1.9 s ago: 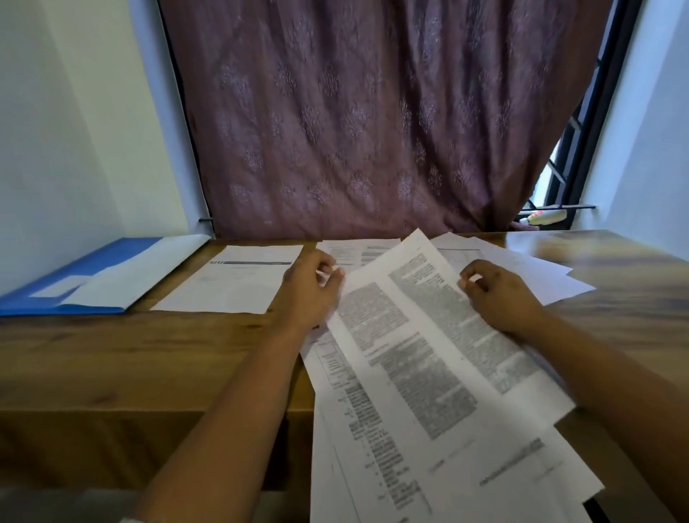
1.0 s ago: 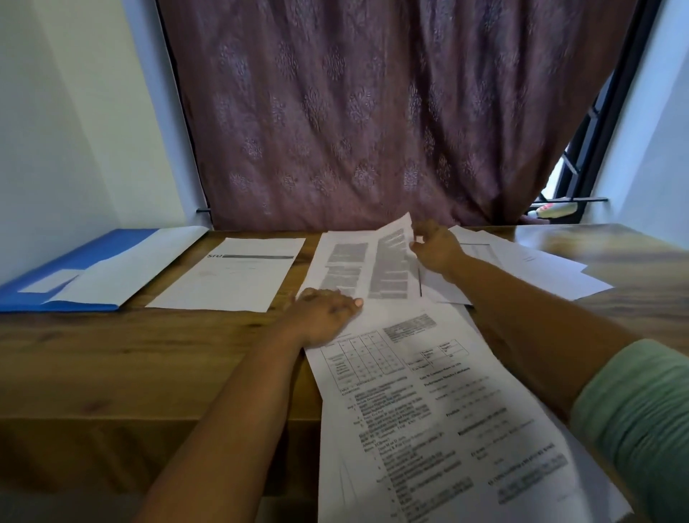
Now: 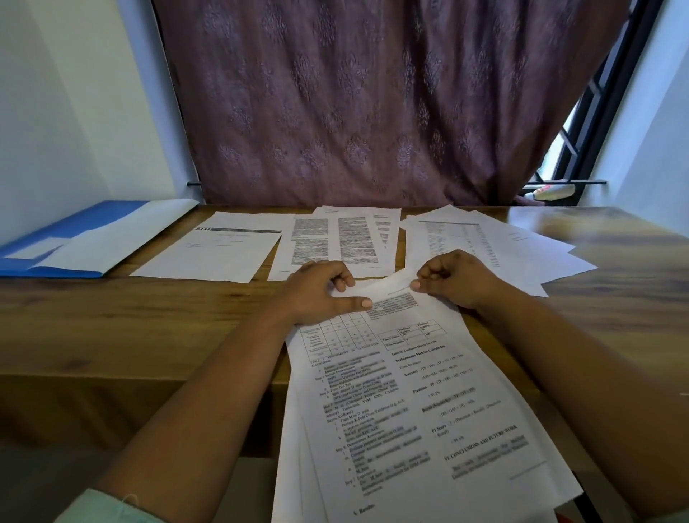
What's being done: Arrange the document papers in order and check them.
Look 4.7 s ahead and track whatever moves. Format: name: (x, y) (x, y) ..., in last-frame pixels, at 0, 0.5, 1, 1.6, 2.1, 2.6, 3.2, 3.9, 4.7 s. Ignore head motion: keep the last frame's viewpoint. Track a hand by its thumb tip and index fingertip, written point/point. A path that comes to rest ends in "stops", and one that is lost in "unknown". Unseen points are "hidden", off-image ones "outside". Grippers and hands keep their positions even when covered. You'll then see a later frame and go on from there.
printed sheet with small grid and text: (415, 394) (403, 337) (338, 269) (341, 238) (355, 243) hidden hidden hidden hidden
two-column references sheet: hidden hidden (408, 386) (408, 386) (417, 391) (385, 295) (356, 242) stops
Environment and activities sheet with photo: hidden hidden hidden hidden hidden (410, 432) (410, 432) (393, 387) (390, 364)
left hand: (370, 301)/(355, 283) (335, 256)/(301, 238) (302, 290)/(303, 271) (302, 254)/(274, 217) (358, 319)/(323, 289) (316, 225)/(306, 219) (334, 275)/(325, 257) (369, 320)/(373, 287) (350, 255)/(342, 249)
right hand: (410, 284)/(414, 283) (435, 225)/(439, 224) (382, 240)/(387, 235) (373, 235)/(378, 225) (407, 310)/(422, 284) (413, 293)/(410, 259) (386, 236)/(404, 232) (429, 311)/(438, 279) (428, 252)/(425, 260)

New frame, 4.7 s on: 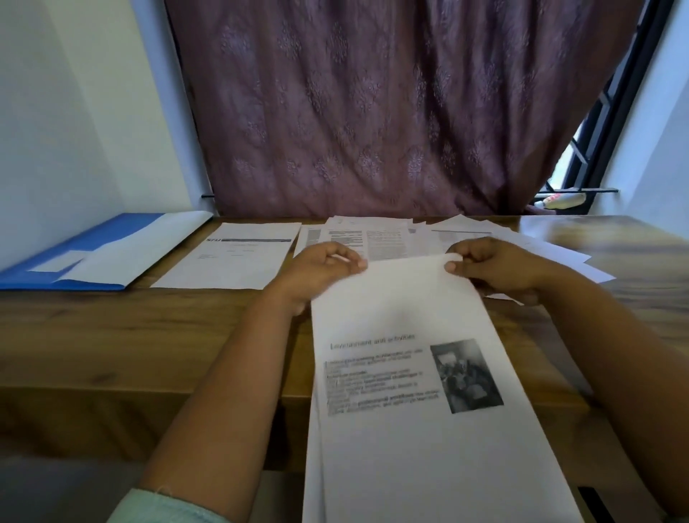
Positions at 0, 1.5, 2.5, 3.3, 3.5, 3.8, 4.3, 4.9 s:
Environment and activities sheet with photo: (411, 377) (215, 259) (239, 277) stops
Internship Details sheet: hidden (415, 377) (411, 391) (417, 373) (418, 376) (416, 378) (418, 377) (359, 236)
left hand: (368, 268)/(359, 262) (268, 267)/(253, 256) (389, 355)/(352, 295) (359, 310)/(316, 274) (358, 309)/(322, 283) (359, 309)/(324, 280) (359, 308)/(320, 276) (295, 295)/(290, 277)
right hand: (445, 264)/(442, 273) (406, 242)/(400, 235) (447, 325)/(451, 285) (432, 260)/(437, 262) (437, 266)/(439, 261) (436, 293)/(445, 280) (439, 285)/(446, 277) (440, 201)/(429, 215)

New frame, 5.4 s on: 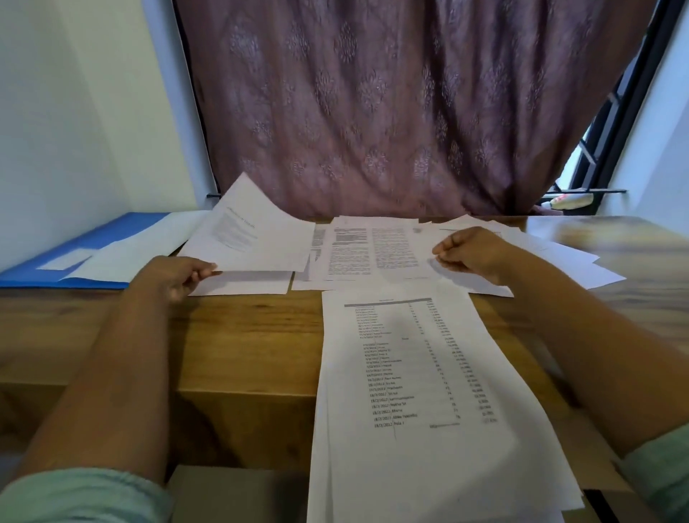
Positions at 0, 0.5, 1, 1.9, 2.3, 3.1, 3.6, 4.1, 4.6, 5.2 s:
Internship Details sheet: (253, 232) (252, 255) stops
sheet with list of dates and amounts: (415, 383) (415, 383) (417, 393) (412, 392) (416, 381) (432, 251) (493, 254) (477, 240) stops
Technology Deployment sheet: hidden hidden hidden hidden hidden (413, 391) (410, 387) (413, 379) (434, 370) (358, 227)
left hand: (214, 266)/(213, 271) (242, 258)/(200, 227) (415, 325)/(393, 282) (413, 325)/(392, 273) (415, 322)/(393, 270) (389, 244)/(366, 212) (429, 303)/(413, 281) (420, 295)/(415, 274) (412, 277)/(410, 269) (313, 200)/(254, 176)
right hand: (441, 254)/(435, 254) (442, 276)/(439, 274) (439, 300)/(441, 285) (446, 279)/(441, 271) (449, 262)/(440, 260) (482, 228)/(497, 225) (543, 272)/(544, 246) (464, 245)/(457, 246) (444, 272)/(448, 257) (406, 215)/(409, 214)

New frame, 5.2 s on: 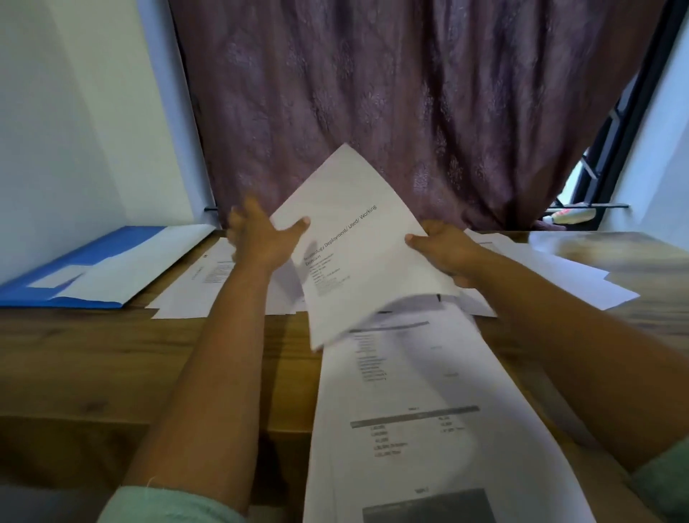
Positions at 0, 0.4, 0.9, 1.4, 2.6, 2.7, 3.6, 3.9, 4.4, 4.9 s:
Technology Deployment sheet: (355, 248) (251, 267) (251, 276) (230, 279) stops
sheet with gray bars and gray block: (420, 415) (420, 415) (420, 415) (425, 415) (423, 347) (405, 311) (236, 287) (232, 288) (231, 287) (330, 246)
left hand: (309, 219)/(250, 194) (208, 270)/(188, 254) (260, 267)/(249, 260) (412, 350)/(392, 302) (361, 272)/(314, 240) (358, 279)/(301, 251) (207, 294)/(193, 279) (204, 296)/(191, 297) (195, 290)/(177, 277) (304, 262)/(288, 226)
right hand: (405, 235)/(408, 232) (285, 264)/(298, 256) (321, 233)/(315, 241) (446, 346)/(441, 296) (459, 277)/(457, 279) (452, 267)/(451, 271) (280, 292)/(288, 276) (280, 294)/(292, 289) (270, 294)/(281, 281) (394, 262)/(382, 244)

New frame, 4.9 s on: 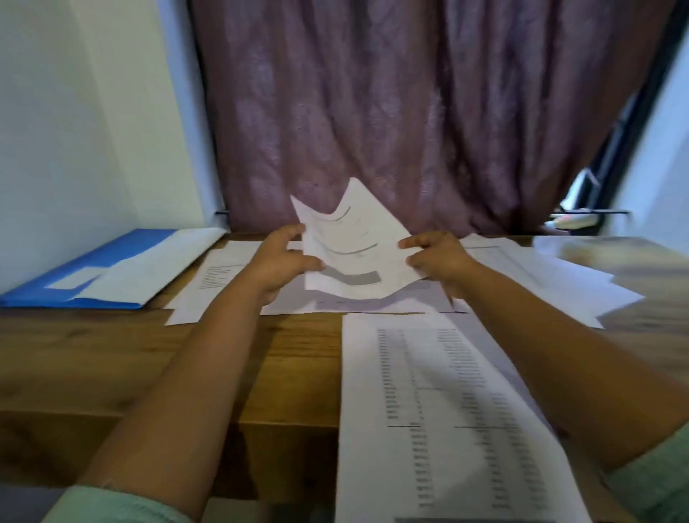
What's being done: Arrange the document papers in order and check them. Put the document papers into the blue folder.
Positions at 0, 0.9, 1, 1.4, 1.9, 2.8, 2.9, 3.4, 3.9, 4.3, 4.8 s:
sheet with gray bars and gray block: (350, 248) (491, 275) (494, 279) stops
sheet with long numeric table: (447, 410) (423, 414) (423, 414) (436, 416) (436, 411) (425, 286) (424, 304) (429, 385) (421, 383) (430, 385) (430, 385)
stack of printed papers: hidden hidden hidden hidden hidden (451, 325) (447, 342) (458, 437) (444, 432) (453, 428) (455, 425)
left hand: (325, 264)/(308, 229) (447, 341)/(434, 312) (429, 320)/(428, 308) (415, 332)/(406, 310) (415, 339)/(409, 318) (280, 271)/(340, 284) (352, 300)/(350, 295) (343, 346)/(321, 328) (315, 325)/(313, 327) (323, 345)/(322, 327) (361, 353)/(337, 316)
right hand: (410, 264)/(398, 247) (508, 293)/(501, 281) (472, 301)/(469, 293) (460, 340)/(458, 314) (456, 340)/(456, 313) (506, 301)/(508, 290) (509, 304)/(514, 294) (462, 389)/(456, 329) (451, 390)/(454, 326) (483, 365)/(486, 314) (483, 364)/(487, 317)

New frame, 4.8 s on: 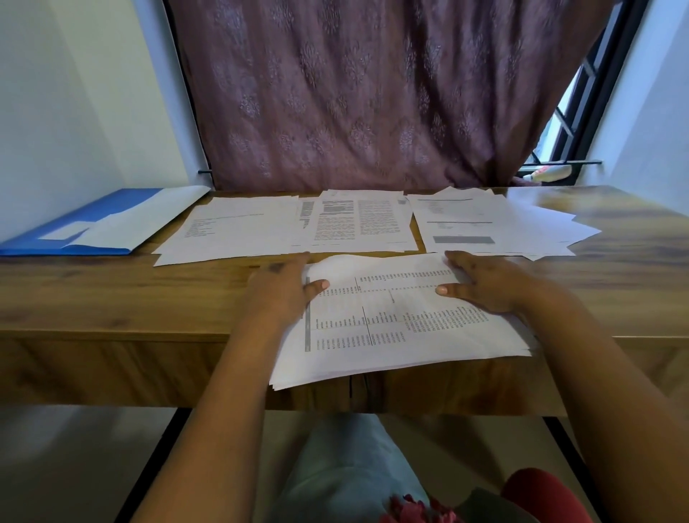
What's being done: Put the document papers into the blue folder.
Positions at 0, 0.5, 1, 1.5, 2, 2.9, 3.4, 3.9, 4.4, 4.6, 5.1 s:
sheet with long numeric table: (393, 312) (390, 317) (380, 320) (383, 324) (396, 319) (384, 256) (459, 173) (471, 223) stops
left hand: (328, 281)/(308, 252) (286, 283)/(276, 271) (278, 347)/(291, 359) (268, 351)/(292, 348) (277, 292)/(270, 308) (319, 224)/(320, 202) (362, 208)/(347, 192) (321, 257)/(304, 258) (302, 263)/(285, 253) (299, 263)/(284, 246) (293, 251)/(293, 242)
right hand: (436, 288)/(445, 250) (350, 309)/(340, 294) (295, 382)/(285, 340) (301, 333)/(298, 331) (303, 316)/(329, 315) (434, 217)/(457, 184) (518, 195)/(504, 188) (478, 226)/(485, 208) (367, 265)/(361, 247) (362, 307)/(345, 266) (350, 296)/(341, 262)

